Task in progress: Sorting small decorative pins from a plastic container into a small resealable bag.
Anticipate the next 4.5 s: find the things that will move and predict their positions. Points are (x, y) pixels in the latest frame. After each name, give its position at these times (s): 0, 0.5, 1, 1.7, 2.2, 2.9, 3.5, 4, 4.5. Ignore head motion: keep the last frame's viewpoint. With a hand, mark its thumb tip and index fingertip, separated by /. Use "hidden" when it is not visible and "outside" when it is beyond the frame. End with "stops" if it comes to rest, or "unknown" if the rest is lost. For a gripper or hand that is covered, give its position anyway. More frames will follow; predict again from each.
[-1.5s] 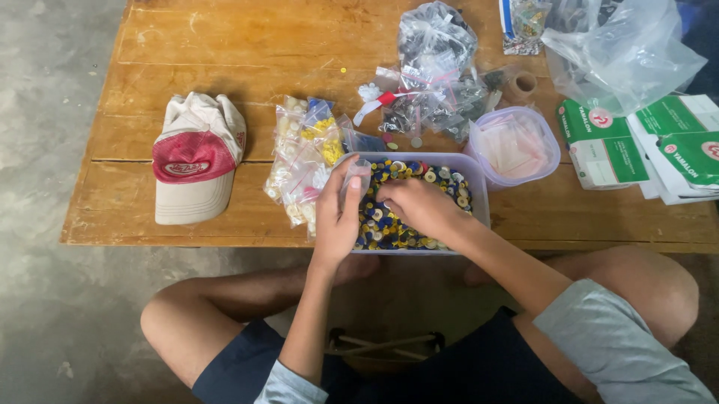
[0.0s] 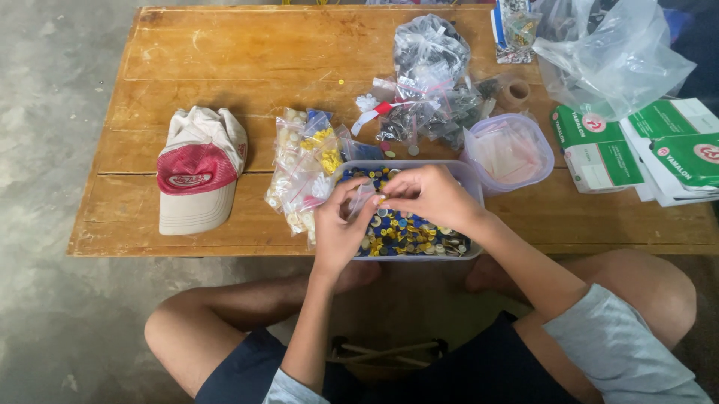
small clear resealable bag: (359, 199) (357, 201) (358, 201) (368, 203) (366, 207) (369, 201) (384, 190) (379, 195) (376, 199)
small round cream pin: (381, 198) (378, 200) (379, 196) (382, 196) (385, 196) (367, 206) hidden hidden hidden
left hand: (376, 201)/(368, 182) (374, 201)/(368, 180) (377, 201)/(370, 182) (392, 208)/(383, 189) (396, 212)/(381, 187) (394, 214)/(373, 169) (386, 209)/(376, 185) (381, 207)/(374, 189) (380, 209)/(372, 193)
right hand: (383, 206)/(379, 196) (386, 202)/(381, 199) (388, 196)/(380, 193) (390, 195)/(380, 195) (386, 204)/(374, 195) (386, 198)/(383, 202) (402, 176)/(389, 183) (400, 191)/(389, 191) (396, 195)/(387, 192)

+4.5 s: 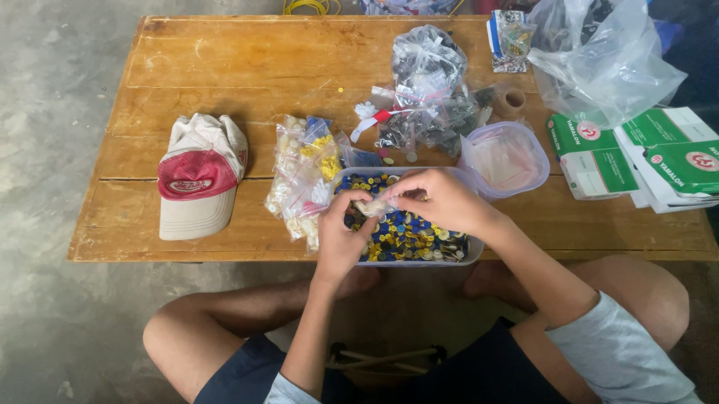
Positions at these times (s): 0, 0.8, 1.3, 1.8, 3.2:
small clear resealable bag: (375, 204) (380, 207) (378, 209) (378, 200) (358, 199)
left hand: (379, 215)/(371, 198) (378, 217)/(376, 204) (380, 218)/(376, 196) (377, 217)/(376, 194) (371, 202)/(366, 191)
right hand: (395, 200)/(385, 198) (386, 206)/(385, 197) (389, 210)/(388, 202) (399, 183)/(392, 180) (411, 195)/(400, 192)

